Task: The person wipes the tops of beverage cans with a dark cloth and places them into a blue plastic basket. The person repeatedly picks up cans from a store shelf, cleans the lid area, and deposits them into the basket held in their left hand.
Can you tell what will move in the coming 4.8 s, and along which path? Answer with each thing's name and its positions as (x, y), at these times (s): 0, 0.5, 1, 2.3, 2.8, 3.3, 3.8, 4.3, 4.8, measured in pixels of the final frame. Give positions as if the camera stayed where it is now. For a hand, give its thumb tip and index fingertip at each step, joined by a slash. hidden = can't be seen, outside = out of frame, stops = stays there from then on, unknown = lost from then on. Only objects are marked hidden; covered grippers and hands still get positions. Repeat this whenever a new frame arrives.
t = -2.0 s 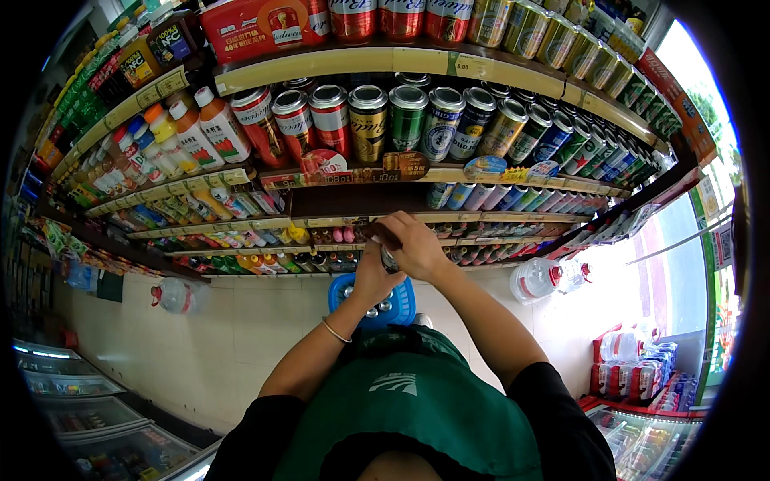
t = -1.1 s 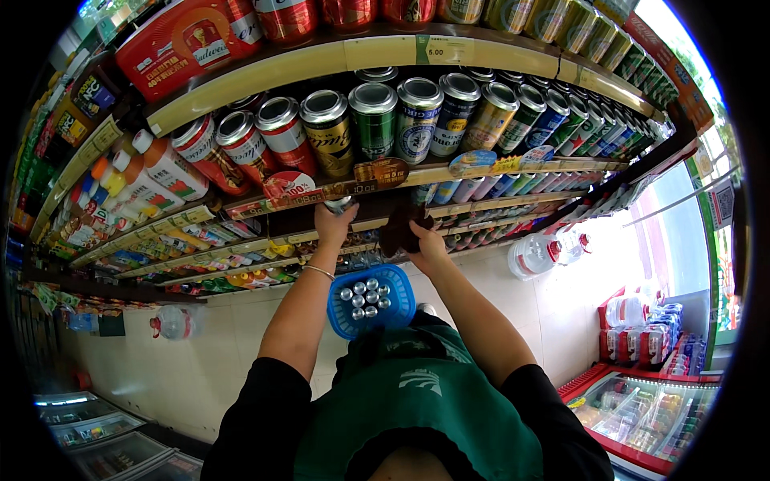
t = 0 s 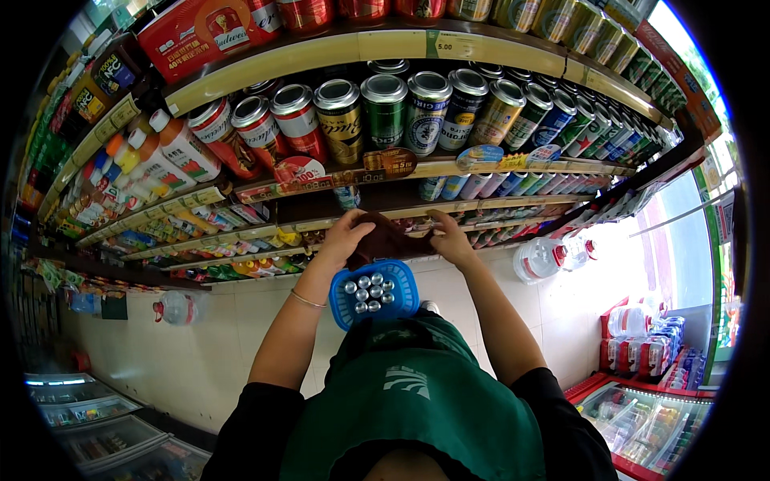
dark brown cloth: (389, 239) (403, 249) (397, 239) (449, 285) (443, 297) (447, 287) (442, 282) (437, 294) (414, 281)
left hand: (372, 225)/(372, 219) (347, 228)/(383, 234) (374, 243)/(369, 236) (438, 304)/(434, 296) (433, 308)/(429, 307) (437, 296)/(435, 284) (420, 282)/(413, 276) (385, 292)/(408, 283) (369, 285)/(372, 275)
right hand: (430, 238)/(424, 212) (416, 229)/(404, 219) (424, 250)/(427, 240) (438, 297)/(436, 297) (439, 308)/(442, 298) (452, 296)/(452, 285) (479, 279)/(478, 267) (501, 288)/(478, 279) (469, 283)/(467, 267)

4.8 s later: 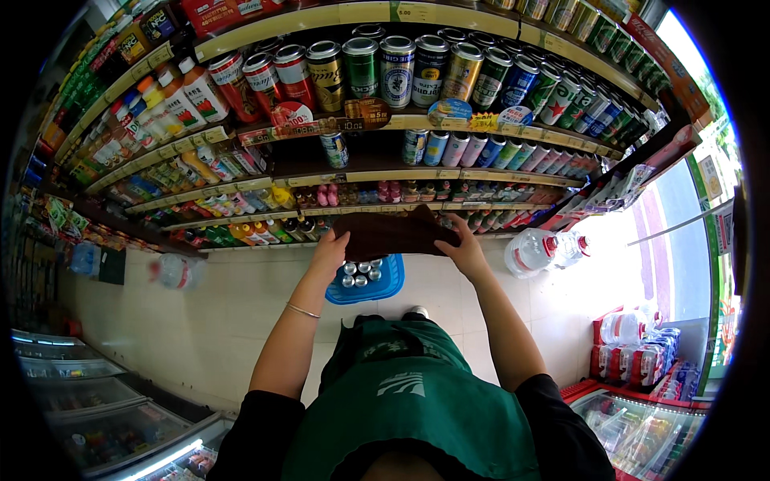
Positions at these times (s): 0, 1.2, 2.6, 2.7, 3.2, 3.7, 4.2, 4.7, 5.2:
dark brown cloth: (392, 233) (379, 247) (445, 211) (444, 206) (382, 186) (361, 203) (401, 225) (426, 211) (424, 201)
blue and yellow patterned can: (414, 147) (414, 147) (412, 151) (408, 156) (401, 163) (394, 172) (385, 181) (372, 148) (364, 153)
left hand: (348, 232)/(353, 224) (335, 234)/(329, 231) (420, 163)/(410, 148) (416, 172)/(404, 149) (397, 206)/(385, 181) (390, 229)/(382, 203) (394, 204)/(376, 174) (385, 162)/(366, 144) (377, 155)/(358, 146)
right hand: (444, 237)/(443, 222) (417, 241)/(425, 241) (465, 200)/(447, 190) (460, 200)/(447, 192) (387, 207)/(382, 182) (369, 214)/(364, 193) (406, 196)/(394, 190) (441, 198)/(433, 194) (440, 189)/(431, 185)

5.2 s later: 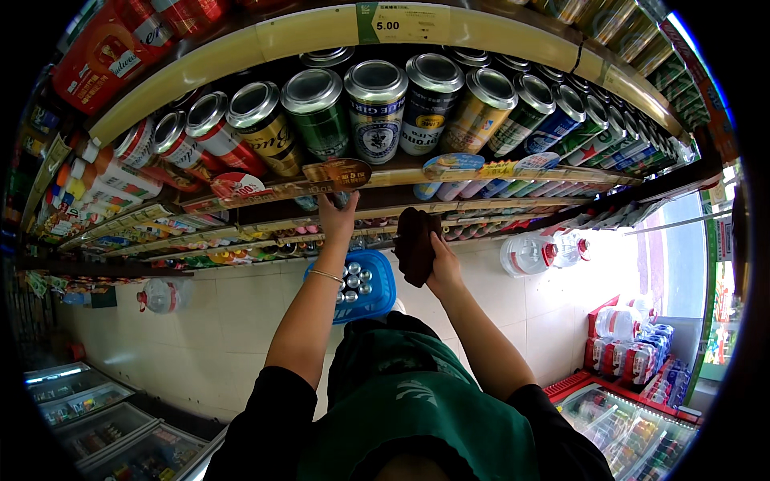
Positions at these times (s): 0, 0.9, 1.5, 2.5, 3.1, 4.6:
dark brown cloth: (415, 244) (457, 262) (392, 259) (345, 287) (369, 291) (370, 202)
light blue can: (426, 190) (422, 191) hidden hidden (347, 259) (373, 240)
left hand: (357, 191)/(333, 179) (433, 198)/(418, 177) (399, 263)/(392, 236) (389, 293)/(373, 263) (362, 263)/(359, 248) (391, 250)/(367, 222)
right hand: (434, 234)/(424, 226) (478, 254)/(465, 243) (404, 281)/(401, 257) (373, 283)/(368, 260) (387, 307)/(377, 276) (381, 199)/(373, 193)

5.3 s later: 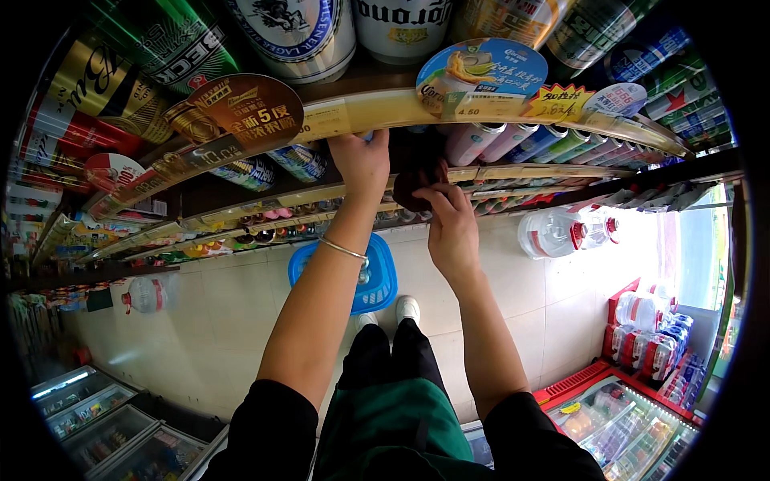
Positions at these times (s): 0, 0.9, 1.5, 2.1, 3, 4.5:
dark brown cloth: (416, 178) (450, 206) (420, 212) (413, 232) (399, 280) (497, 244)
light blue can: hidden hidden (393, 255) (374, 273) (386, 216) (352, 143)
left hand: (380, 118)/(358, 109) (429, 119)/(410, 98) (419, 240)/(396, 202) (400, 268)/(381, 238) (398, 223)/(368, 185) (478, 149)/(446, 115)
right hand: (437, 215)/(421, 193) (471, 210)/(471, 183) (424, 263)/(419, 218) (412, 277)/(403, 246) (408, 254)/(410, 230) (521, 243)/(516, 221)

